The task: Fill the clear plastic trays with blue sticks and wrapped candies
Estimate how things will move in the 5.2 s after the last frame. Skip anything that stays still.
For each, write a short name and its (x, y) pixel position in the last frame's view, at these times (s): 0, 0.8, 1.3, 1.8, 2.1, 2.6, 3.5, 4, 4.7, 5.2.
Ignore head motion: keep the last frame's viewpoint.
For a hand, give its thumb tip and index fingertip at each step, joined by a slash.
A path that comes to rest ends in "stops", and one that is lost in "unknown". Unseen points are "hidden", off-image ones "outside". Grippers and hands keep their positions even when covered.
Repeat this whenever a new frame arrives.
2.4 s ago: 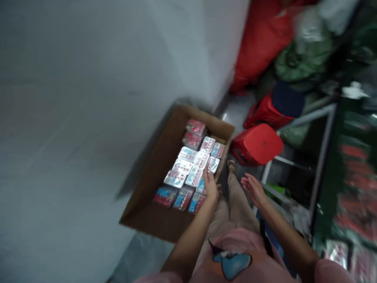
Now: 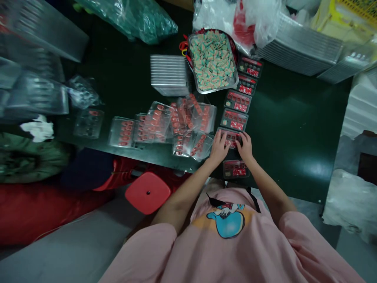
clear tray of red nails: (236, 169) (236, 169) (236, 169) (236, 169) (238, 175) (240, 148) hidden hidden hidden hidden
clear tray of red nails: (230, 139) (231, 138) (240, 140) (242, 162) (237, 168) (241, 141) (241, 137) hidden hidden hidden
clear tray of red nails: (234, 120) (231, 141) (240, 143) (242, 165) (238, 171) (241, 144) hidden hidden hidden hidden
clear tray of red nails: (239, 101) (239, 101) (239, 101) (239, 101) (239, 101) (239, 101) (242, 112) (239, 139) (244, 166) (244, 166)
clear tray with red stick and nails: (250, 68) (250, 68) (250, 68) (250, 68) (250, 68) (250, 68) (250, 68) (250, 68) (250, 68) (257, 72)
left hand: (229, 144)/(227, 133) (224, 143)/(222, 131) (232, 146)/(228, 135) (231, 167)/(228, 159) (227, 176)/(222, 167) (231, 149)/(226, 140) (232, 117)/(227, 108) (228, 141)/(226, 132) (236, 140)/(225, 127) (237, 141)/(228, 129)
right hand: (237, 141)/(239, 133) (241, 143)/(243, 136) (249, 145)/(249, 140) (253, 164)/(251, 157) (249, 173)/(248, 165) (250, 146)/(249, 141) unknown

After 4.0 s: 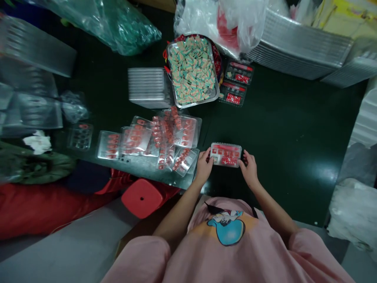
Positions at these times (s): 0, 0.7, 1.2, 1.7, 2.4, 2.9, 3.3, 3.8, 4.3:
clear tray of red nails: (226, 155) (230, 184) stops
clear tray with red stick and nails: (233, 94) (229, 91) (230, 95) (231, 97) (231, 151) (231, 157) stops
clear tray with red stick and nails: (239, 74) (239, 74) (248, 80) (245, 79) (238, 127) (237, 131) stops
strip of red nails: hidden hidden hidden hidden hidden hidden (175, 121) (198, 150) (235, 160)
left hand: (212, 159)/(211, 148) (220, 158)/(209, 143) (222, 158)/(214, 144) (221, 158)/(213, 144) (226, 182)/(217, 166) (218, 183)/(209, 169) (201, 183)/(194, 172) (185, 166)/(172, 154) (221, 163)/(223, 158)
right hand: (242, 160)/(244, 149) (224, 93)/(231, 80) (232, 95)/(236, 85) (237, 92)/(234, 88) (234, 143)/(231, 138) (200, 141)/(198, 133) (181, 134)/(177, 127) (205, 156)/(198, 155) (249, 164)/(249, 160)

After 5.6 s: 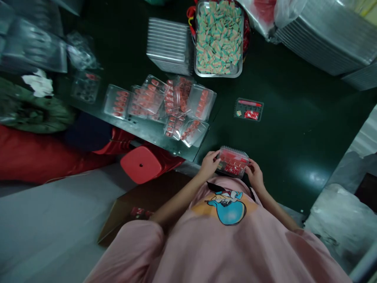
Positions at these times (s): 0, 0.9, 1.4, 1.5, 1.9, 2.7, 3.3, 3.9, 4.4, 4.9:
clear tray with red stick and nails: (249, 110) (249, 110) (249, 110) (249, 110) (249, 110) (249, 110) (249, 110) (249, 110) (247, 110) (251, 120)
strip of red nails: hidden hidden (175, 98) (177, 100) (184, 114) (231, 135) (257, 128) (241, 128) (247, 107) (252, 116)
clear blister sheet with red nails: hidden hidden hidden hidden (194, 120) (229, 133) (220, 128) (226, 128) (226, 128) hidden
left hand: (219, 159)/(221, 151) (188, 131)/(186, 124) (181, 136)/(180, 131) (178, 135)/(176, 129) (179, 127)/(164, 116) (210, 129)/(212, 131) (205, 127)/(209, 128) (234, 125)/(235, 120) (238, 105)/(236, 101) (239, 116)/(236, 106)
right hand: (246, 167)/(246, 159) (198, 109)/(198, 103) (175, 111)/(177, 104) (181, 112)/(181, 105) (206, 126)/(204, 119) (246, 137)/(244, 134) (260, 133)/(259, 130) (252, 131)/(249, 130) (260, 111)/(260, 108) (263, 124)/(262, 119)

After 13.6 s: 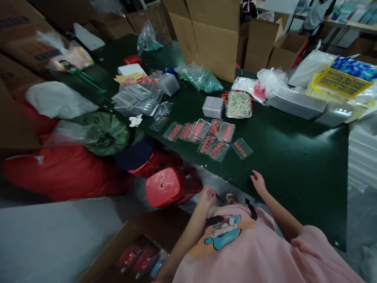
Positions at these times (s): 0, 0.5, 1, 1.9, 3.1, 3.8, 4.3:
clear blister sheet with red nails: (242, 148) (242, 148) (238, 158) (209, 139) hidden hidden hidden
left hand: (210, 188)/(208, 186) (187, 175)/(187, 172) (192, 164)/(193, 161) (192, 162)/(193, 159) (233, 152)/(232, 155) (249, 153)/(248, 140) (251, 153)/(249, 139)
right hand: (252, 175)/(252, 171) (249, 152)/(249, 148) (240, 166)/(242, 165) (216, 138)/(218, 136) (242, 139)/(242, 136) (271, 175)/(281, 168) (267, 178)/(277, 169)

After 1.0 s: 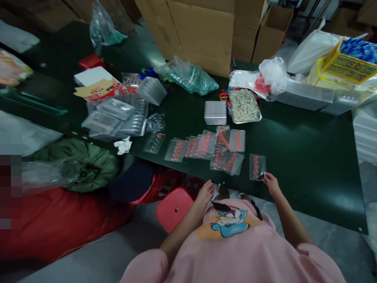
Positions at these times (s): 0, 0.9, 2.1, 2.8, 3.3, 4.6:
clear blister sheet with red nails: (257, 167) (222, 152) hidden hidden hidden hidden
left hand: (211, 184)/(210, 181) (210, 182)/(209, 177) (253, 164)/(251, 166) (264, 157)/(259, 143) (266, 157)/(261, 141) (327, 196)/(316, 176)
right hand: (262, 175)/(262, 173) (230, 150)/(231, 147) (256, 145)/(255, 141) (290, 175)/(298, 166) (287, 180)/(295, 169) outside/(374, 227)

